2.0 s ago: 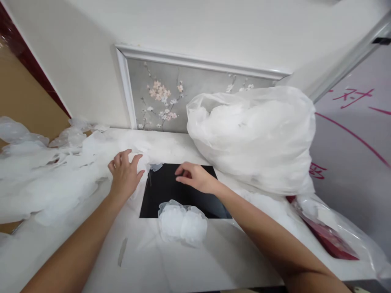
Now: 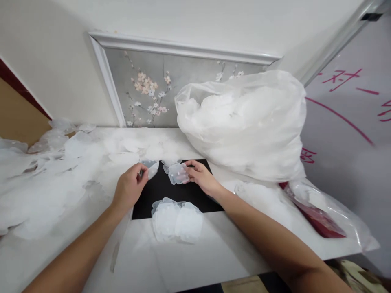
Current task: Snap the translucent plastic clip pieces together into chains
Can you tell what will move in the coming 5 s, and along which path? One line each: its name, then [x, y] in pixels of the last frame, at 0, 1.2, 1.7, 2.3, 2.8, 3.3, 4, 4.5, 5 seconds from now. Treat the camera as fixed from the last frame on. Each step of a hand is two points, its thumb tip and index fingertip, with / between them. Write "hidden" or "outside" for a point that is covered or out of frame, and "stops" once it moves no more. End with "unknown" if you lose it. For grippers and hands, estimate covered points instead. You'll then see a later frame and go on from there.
translucent plastic clip piece: [150, 169] [155, 182] [155, 182] [155, 183] [153, 177] [155, 181] [167, 181] [169, 189] hidden
translucent plastic clip piece: [178, 173] [178, 174] [178, 177] [179, 176] [177, 173] [178, 174] [169, 179] [171, 187] hidden
left hand: [148, 172]/[148, 175] [145, 185]/[154, 165] [151, 178]/[149, 160] [144, 188]/[154, 163] [152, 171]/[149, 174] [151, 170]/[154, 170] [169, 186]/[164, 192] [157, 215]/[158, 219] unknown
right hand: [183, 166]/[184, 167] [182, 175]/[185, 177] [184, 171]/[184, 171] [194, 181]/[181, 168] [183, 173]/[183, 173] [185, 171]/[184, 172] [178, 177]/[176, 178] [180, 184]/[179, 184] [172, 206]/[164, 208]

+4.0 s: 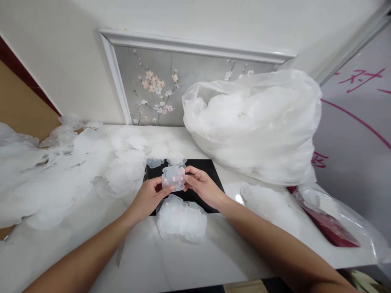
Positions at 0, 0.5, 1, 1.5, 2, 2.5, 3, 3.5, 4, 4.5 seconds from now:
translucent plastic clip piece: [172, 179] [175, 187] hidden hidden hidden hidden hidden hidden hidden hidden
translucent plastic clip piece: [175, 177] [177, 185] hidden hidden hidden hidden hidden hidden hidden hidden
translucent plastic clip piece: hidden hidden hidden hidden [167, 185] [161, 183] [158, 179] stops
translucent plastic clip piece: hidden hidden hidden hidden [170, 185] [182, 179] [181, 178] [181, 173] [182, 173] [194, 202]
left hand: [174, 184]/[169, 190] [162, 212]/[163, 216] unknown
right hand: [184, 175]/[182, 176] [186, 182]/[185, 182] [177, 204]/[168, 205] [175, 165]/[171, 162] [172, 174]/[167, 177] [186, 166]/[182, 169] [189, 173]/[181, 167] [184, 170]/[182, 174] [190, 159]/[183, 166] [187, 192]/[189, 191]

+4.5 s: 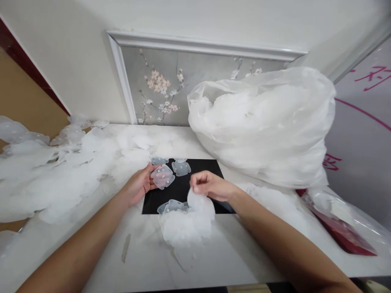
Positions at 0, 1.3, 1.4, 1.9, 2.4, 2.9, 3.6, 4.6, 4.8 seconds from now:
translucent plastic clip piece: hidden [159, 160] [159, 160] [161, 167] [161, 173] stops
translucent plastic clip piece: [181, 168] [172, 172] [172, 172] [180, 173] [185, 170] stops
left hand: [154, 163]/[165, 166] [160, 171]/[162, 170] [161, 171]/[163, 166] [158, 170]/[160, 165] [158, 171]/[159, 171] [153, 174]/[158, 156] [154, 176]/[158, 157] [160, 166]/[161, 165] [157, 165]/[162, 164]
right hand: [192, 191]/[194, 190] [182, 174]/[178, 169] [179, 180]/[175, 172] [187, 173]/[183, 165] [193, 166]/[188, 162] [199, 174]/[189, 159] [198, 177]/[184, 167] [191, 166]/[189, 161] [191, 166]/[189, 161]

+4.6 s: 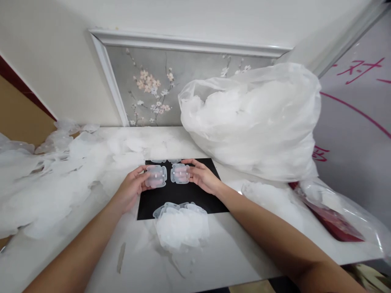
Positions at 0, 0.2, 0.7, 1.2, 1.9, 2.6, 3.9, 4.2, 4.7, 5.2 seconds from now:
translucent plastic clip piece: [156, 177] [157, 178] [161, 193] hidden hidden hidden hidden hidden hidden hidden
translucent plastic clip piece: [180, 173] [180, 173] [185, 184] hidden hidden hidden hidden hidden hidden hidden
left hand: [153, 170]/[154, 169] [150, 169]/[156, 168] [163, 194]/[165, 181] [161, 179]/[160, 185] [148, 170]/[153, 172] [158, 181]/[151, 170] [154, 173]/[152, 174] [151, 171]/[151, 169] [162, 183]/[162, 176] [177, 233]/[176, 204]
right hand: [186, 168]/[183, 163] [185, 168]/[183, 163] [185, 175]/[185, 173] [173, 167]/[171, 166] [167, 164]/[165, 168] [181, 169]/[182, 169] [185, 166]/[183, 163] [186, 168]/[183, 162] [185, 174]/[185, 170] [179, 248]/[174, 202]

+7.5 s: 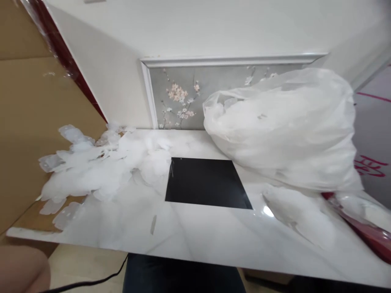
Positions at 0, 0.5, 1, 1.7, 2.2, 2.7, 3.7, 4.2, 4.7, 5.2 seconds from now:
translucent plastic clip piece: hidden hidden hidden hidden hidden [204, 167] [205, 179] [206, 179] [204, 182] [203, 179]

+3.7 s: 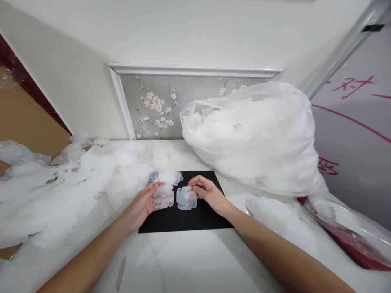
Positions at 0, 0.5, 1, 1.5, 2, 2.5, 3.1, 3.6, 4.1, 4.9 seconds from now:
translucent plastic clip piece: [163, 196] [163, 196] [164, 200] [168, 203] [166, 207] [167, 230] [164, 232] stops
translucent plastic clip piece: [187, 198] [188, 197] [186, 201] [184, 198] [189, 195] [188, 215] [192, 233] stops
translucent plastic clip piece: hidden hidden hidden hidden hidden hidden [162, 187] [159, 188] [156, 193] [163, 199]
translucent plastic clip piece: hidden hidden hidden hidden hidden hidden hidden [176, 178] [185, 197] [186, 194]
left hand: [159, 182]/[164, 184] [157, 181]/[164, 185] [159, 185]/[165, 189] [167, 203]/[166, 205] [163, 189]/[169, 194] [171, 217]/[175, 220] [159, 191]/[159, 188] [152, 191]/[155, 188] [152, 191]/[156, 194] [156, 212]/[169, 185]
right hand: [191, 185]/[191, 185] [193, 183]/[191, 184] [201, 206]/[184, 187] [189, 194]/[187, 197] [194, 184]/[192, 188] [188, 198]/[191, 203] [181, 196]/[179, 195] [181, 171]/[181, 175] [190, 184]/[190, 189] [197, 199]/[183, 189]

